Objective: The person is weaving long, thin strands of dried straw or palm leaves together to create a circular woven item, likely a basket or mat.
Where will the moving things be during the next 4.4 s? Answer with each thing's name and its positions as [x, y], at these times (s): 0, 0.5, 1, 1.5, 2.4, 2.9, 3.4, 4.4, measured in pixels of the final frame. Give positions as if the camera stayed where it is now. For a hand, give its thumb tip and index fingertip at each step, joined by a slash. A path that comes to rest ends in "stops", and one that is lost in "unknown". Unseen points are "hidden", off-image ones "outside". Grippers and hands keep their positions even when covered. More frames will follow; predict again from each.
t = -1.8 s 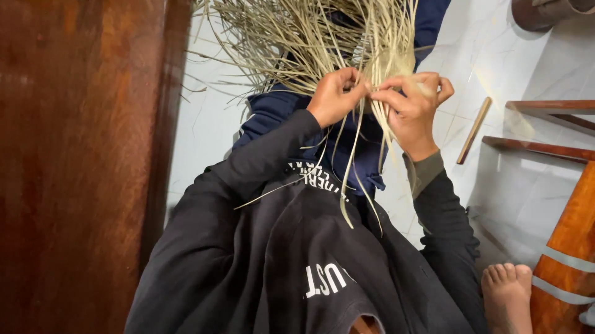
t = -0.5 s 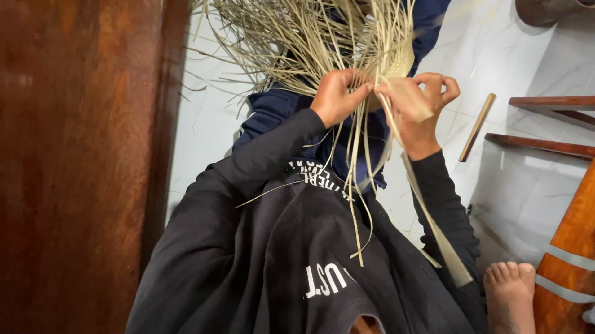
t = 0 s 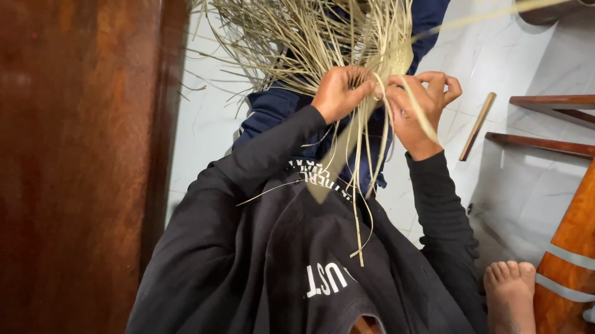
left hand: [374, 86]/[372, 92] [363, 91]/[373, 83] [380, 75]/[363, 88] [375, 52]/[357, 79] [373, 52]/[356, 90] [373, 52]/[358, 93] [382, 71]/[375, 90] [381, 90]/[382, 86]
right hand: [384, 87]/[380, 87] [367, 82]/[379, 79] [355, 122]/[354, 96] [440, 180]/[434, 174] [382, 99]/[390, 100] [374, 101]/[385, 103] [393, 91]/[397, 90] [373, 99]/[376, 96]

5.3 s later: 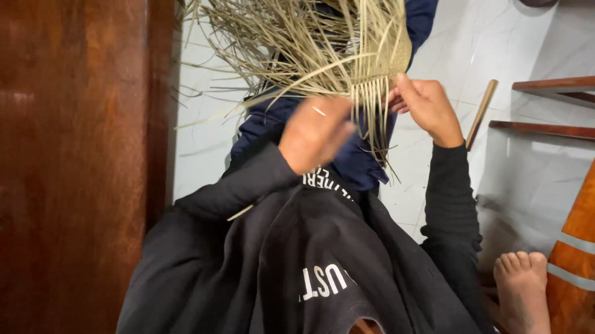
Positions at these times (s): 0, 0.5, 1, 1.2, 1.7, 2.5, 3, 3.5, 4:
partly woven straw basket with loose strands: [358, 46] [355, 50] [353, 45] [353, 44] [347, 41] stops
left hand: [354, 123]/[352, 94] [344, 82]/[340, 82] [342, 82]/[341, 84] [342, 81]/[343, 83] [343, 80]/[343, 78] [352, 80]/[354, 75] [355, 78]/[356, 75] [354, 73]/[352, 79] [355, 78]/[353, 78]
right hand: [401, 77]/[390, 98] [379, 88]/[372, 97] [388, 87]/[385, 74] [352, 87]/[347, 83] [342, 75]/[350, 63] [352, 67]/[361, 56] [359, 69]/[361, 63] [367, 74]/[367, 69] [365, 68]/[373, 69]

